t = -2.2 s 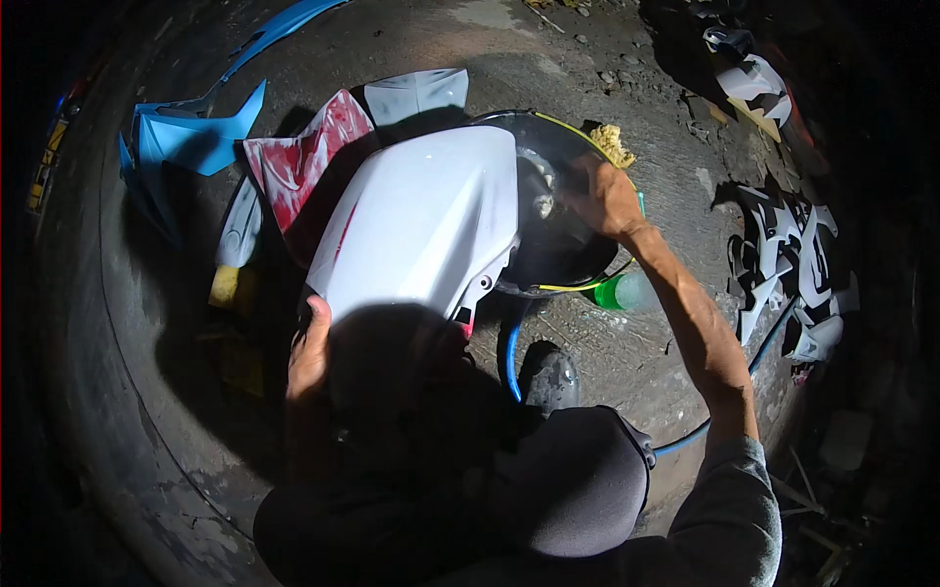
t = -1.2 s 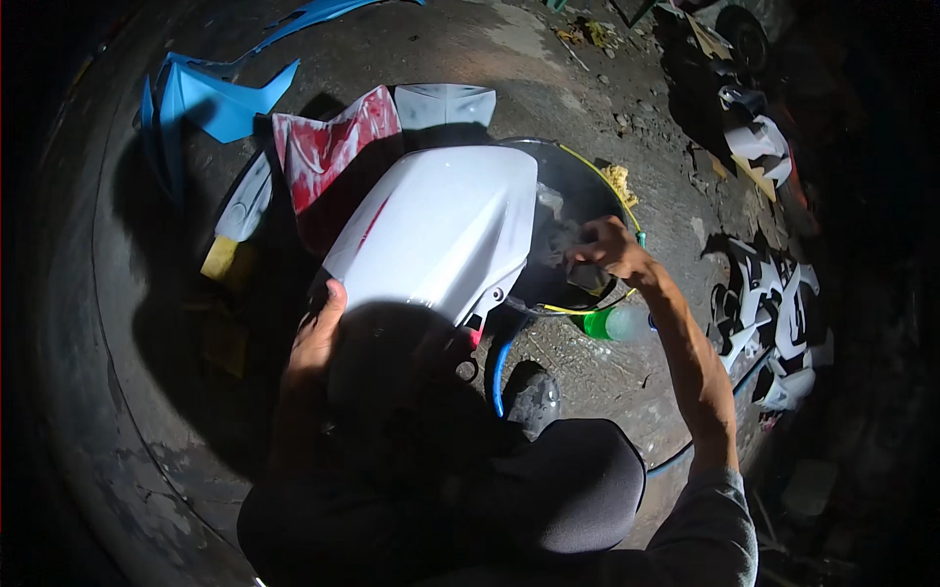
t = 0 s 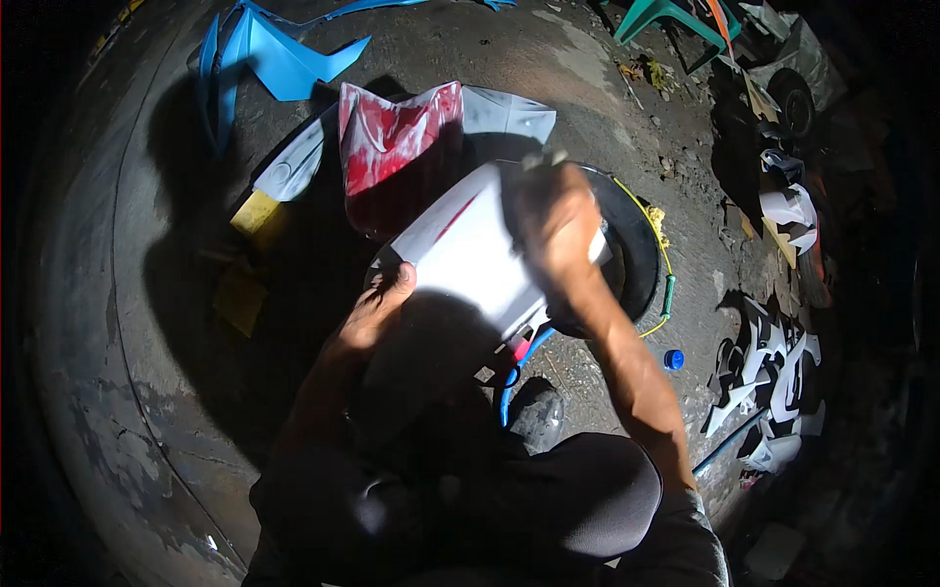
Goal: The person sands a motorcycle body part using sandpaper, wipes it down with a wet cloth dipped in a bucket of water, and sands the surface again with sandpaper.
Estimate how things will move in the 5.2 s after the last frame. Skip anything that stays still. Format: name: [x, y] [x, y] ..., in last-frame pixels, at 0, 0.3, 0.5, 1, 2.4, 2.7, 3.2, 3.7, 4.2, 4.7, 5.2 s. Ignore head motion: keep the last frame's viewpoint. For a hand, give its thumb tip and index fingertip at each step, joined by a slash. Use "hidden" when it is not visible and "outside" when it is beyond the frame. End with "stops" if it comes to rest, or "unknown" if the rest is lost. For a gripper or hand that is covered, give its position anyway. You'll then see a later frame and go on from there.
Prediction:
white motorcycle fender panel: [463, 286] [467, 285] [506, 267] [477, 291] [455, 273] [492, 282] [485, 271] [485, 270] [483, 275] [489, 272] [491, 273]
off-white wet cloth: [535, 183] [513, 200] [491, 276] [532, 230] [532, 174] [631, 244] [623, 238] [614, 250] [610, 254] [619, 250] [619, 250]
left hand: [415, 268]/[424, 271] [417, 259]/[411, 270] [430, 252]/[417, 275] [408, 252]/[403, 284] [396, 258]/[379, 305] [434, 268]/[447, 275] [430, 264]/[453, 269] [425, 270]/[443, 277] [412, 264]/[431, 272] [415, 267]/[437, 279] [420, 269]/[436, 282]
right hand: [529, 209]/[549, 190] [510, 227]/[531, 211] [442, 302]/[456, 280] [511, 247]/[528, 238] [517, 189]/[530, 200] [639, 236]/[650, 229] [621, 257]/[637, 237] [581, 289]/[568, 265] [573, 286]/[567, 267] [578, 311]/[581, 293] [580, 288]/[579, 281]

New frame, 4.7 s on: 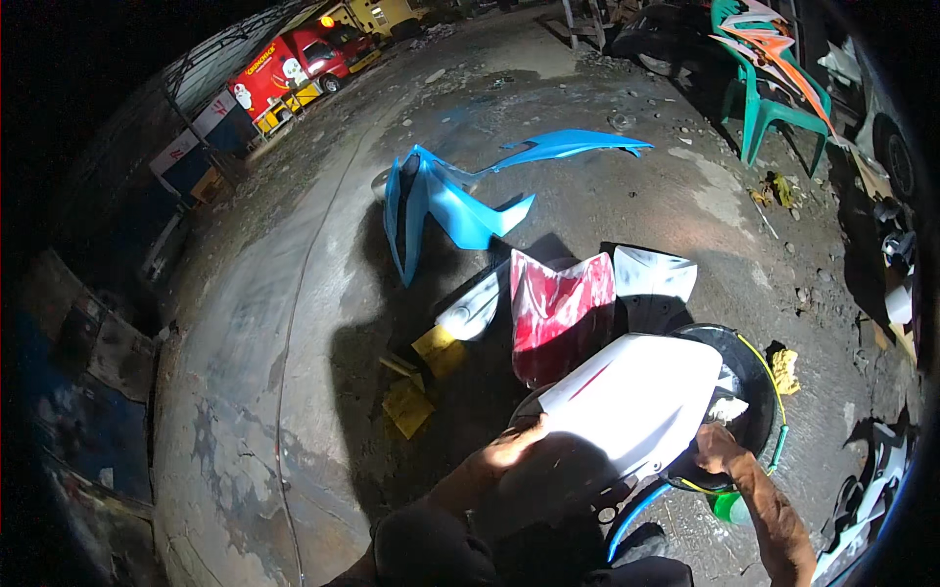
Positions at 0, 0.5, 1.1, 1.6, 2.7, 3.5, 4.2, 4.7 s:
white motorcycle fender panel: [609, 426] [612, 426] [608, 427] [609, 423] [595, 442] [595, 442] [638, 401] [629, 409]
folded dark and yellow sandpaper: hidden hidden hidden hidden [749, 422] [738, 386] [750, 358] [648, 368]
left hand: [548, 417]/[567, 428] [553, 418]/[566, 430] [547, 418]/[566, 430] [560, 417]/[579, 422] [556, 412]/[577, 430] [590, 406]/[596, 417] [612, 351]/[646, 369] [603, 354]/[626, 383]
right hand: [697, 460]/[703, 443] [705, 438]/[705, 431] [701, 441]/[703, 434] [713, 439]/[717, 439] [741, 419]/[751, 413] [754, 381]/[754, 370] [758, 380]/[762, 351] [677, 388]/[655, 361]

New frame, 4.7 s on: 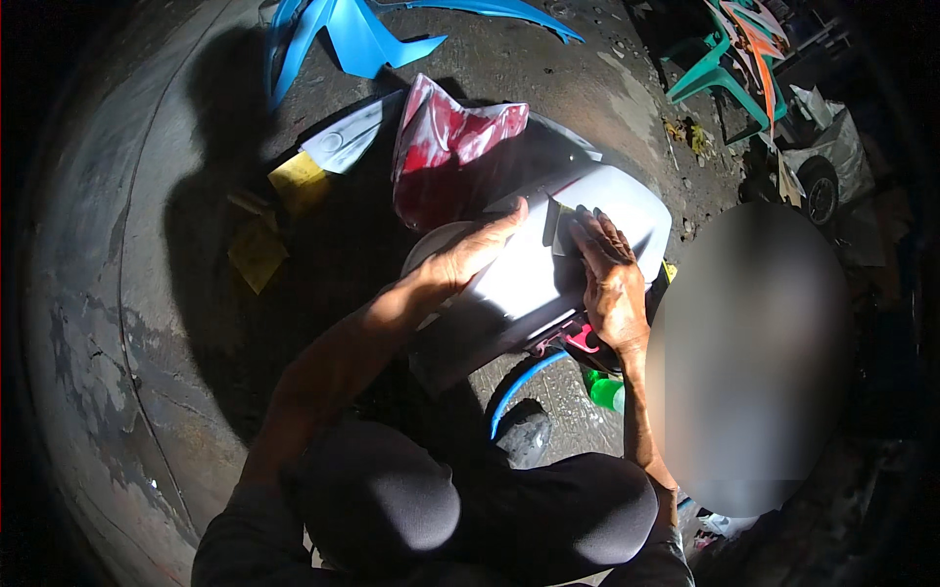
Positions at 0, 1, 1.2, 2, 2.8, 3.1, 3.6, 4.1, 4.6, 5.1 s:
folded dark and yellow sandpaper: [570, 230] [504, 262] [552, 230] [541, 239] [561, 248] [498, 262] [730, 374] [727, 407] [725, 400] [723, 369]
left hand: [516, 204]/[535, 241] [468, 183]/[537, 230] [474, 186]/[544, 232] [472, 184]/[547, 230] [468, 191]/[541, 239] [464, 183]/[534, 228] [464, 197]/[487, 253] [460, 188]/[490, 246] [453, 190]/[471, 243] [455, 186]/[518, 242]
right hand: [598, 261]/[580, 225] [545, 323]/[509, 268] [599, 272]/[554, 227] [584, 284]/[545, 242] [613, 295]/[564, 256] [522, 333]/[489, 289] [713, 329]/[720, 301] [708, 416]/[723, 381] [720, 406]/[732, 364] [687, 386]/[720, 334]

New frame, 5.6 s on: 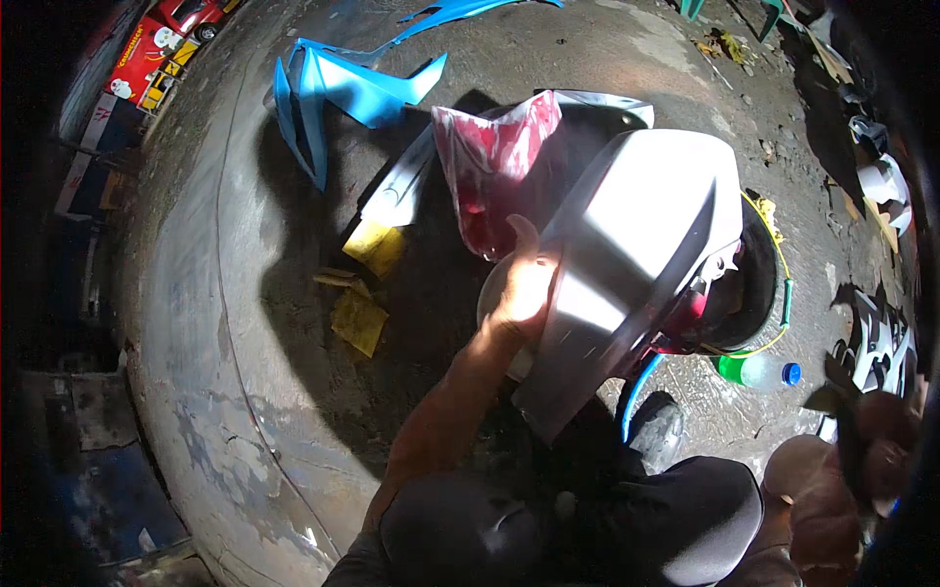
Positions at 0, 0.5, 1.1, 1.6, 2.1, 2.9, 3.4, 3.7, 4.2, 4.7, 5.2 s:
folded dark and yellow sandpaper: [840, 396] [648, 201] [615, 226] [592, 280] [590, 275] [595, 276] [639, 199] [630, 223] [663, 179] [611, 264] [590, 312]
left hand: [505, 221]/[586, 254] [530, 214]/[608, 226] [525, 213]/[611, 225] [524, 215]/[605, 240] [524, 218]/[607, 232] [539, 219]/[613, 232] [543, 223]/[612, 233] [543, 221]/[610, 230] [558, 212]/[615, 221] [552, 220]/[606, 220] [548, 226]/[619, 251]
right hand: [813, 436]/[843, 369] [681, 234]/[658, 192] [645, 276]/[624, 221] [626, 353]/[582, 315] [645, 303]/[598, 284] [637, 338]/[591, 316] [666, 225]/[642, 193] [662, 270]/[625, 241] [689, 211]/[660, 186] [640, 309]/[609, 274] [627, 372]/[593, 341]

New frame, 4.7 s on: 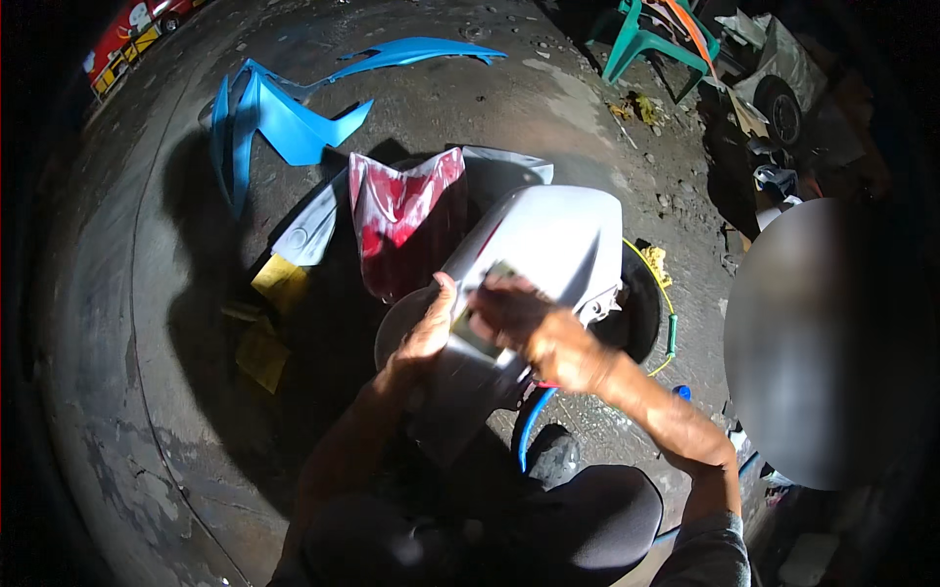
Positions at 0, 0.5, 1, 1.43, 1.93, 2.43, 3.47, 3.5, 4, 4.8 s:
white motorcycle fender panel: [517, 293] [504, 306] [508, 304] [492, 297] [499, 305] [532, 293] [465, 324] [473, 321] [507, 285] [487, 297]
off-white wet cloth: hidden hidden hidden hidden hidden hidden [480, 274] [489, 266] [450, 292] [509, 261]
folded dark and yellow sandpaper: [488, 305] [470, 347] [668, 279] hidden hidden hidden [548, 159] [544, 161] [406, 315] [486, 172]
left hand: [438, 268]/[486, 269] [433, 273]/[493, 293] [470, 285]/[502, 300] [442, 290]/[472, 300] [446, 300]/[477, 305] [457, 272]/[495, 279] [422, 276]/[481, 289] [416, 279]/[474, 293] [432, 290]/[459, 279] [435, 286]/[458, 285]
right hand: [514, 342]/[487, 314] [507, 397]/[474, 372] [664, 302]/[673, 287] [599, 315]/[602, 308] [586, 323]/[586, 315] [606, 303]/[605, 301] [578, 156]/[567, 167] [556, 156]/[548, 165] [440, 314]/[452, 301] [505, 182]/[522, 176]

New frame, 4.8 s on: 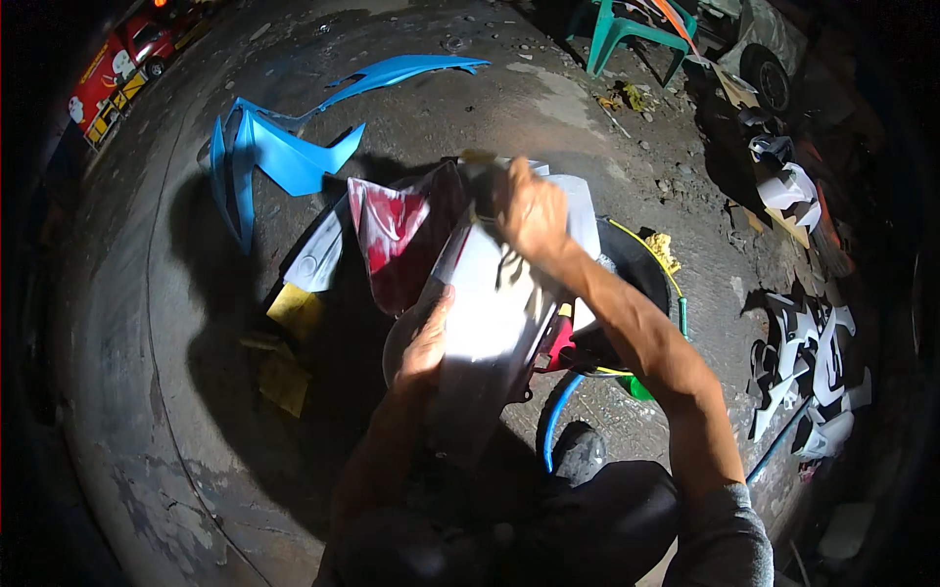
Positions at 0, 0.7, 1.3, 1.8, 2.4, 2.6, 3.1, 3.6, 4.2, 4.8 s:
white motorcycle fender panel: [496, 301] [503, 294] [509, 292] [513, 273] [494, 241] [491, 249] [484, 268] [431, 301] [419, 303] [500, 285]
off-white wet cloth: [514, 264] [539, 232] [612, 294] [606, 300] [608, 299] [604, 305] [596, 301] [592, 302] [591, 303] [594, 324]
folded dark and yellow sandpaper: [482, 179] [535, 152] [614, 267] [606, 283] [609, 276] [603, 284] [594, 281] [592, 281] [592, 286] [588, 308]
left hand: [445, 295]/[468, 292] [466, 303]/[485, 303] [463, 308]/[467, 312] [459, 267]/[458, 266] [446, 227]/[430, 247] [444, 233]/[430, 255] [447, 238]/[438, 240] [405, 233]/[409, 223] [401, 218]/[403, 202] [457, 253]/[472, 258]
right hand: [502, 187]/[517, 179] [544, 163]/[558, 156] [616, 277]/[625, 280] [608, 289]/[616, 290] [617, 287]/[622, 278] [612, 295]/[617, 285] [604, 287]/[607, 282] [597, 288]/[610, 282] [602, 285]/[616, 287] [599, 314]/[602, 298]

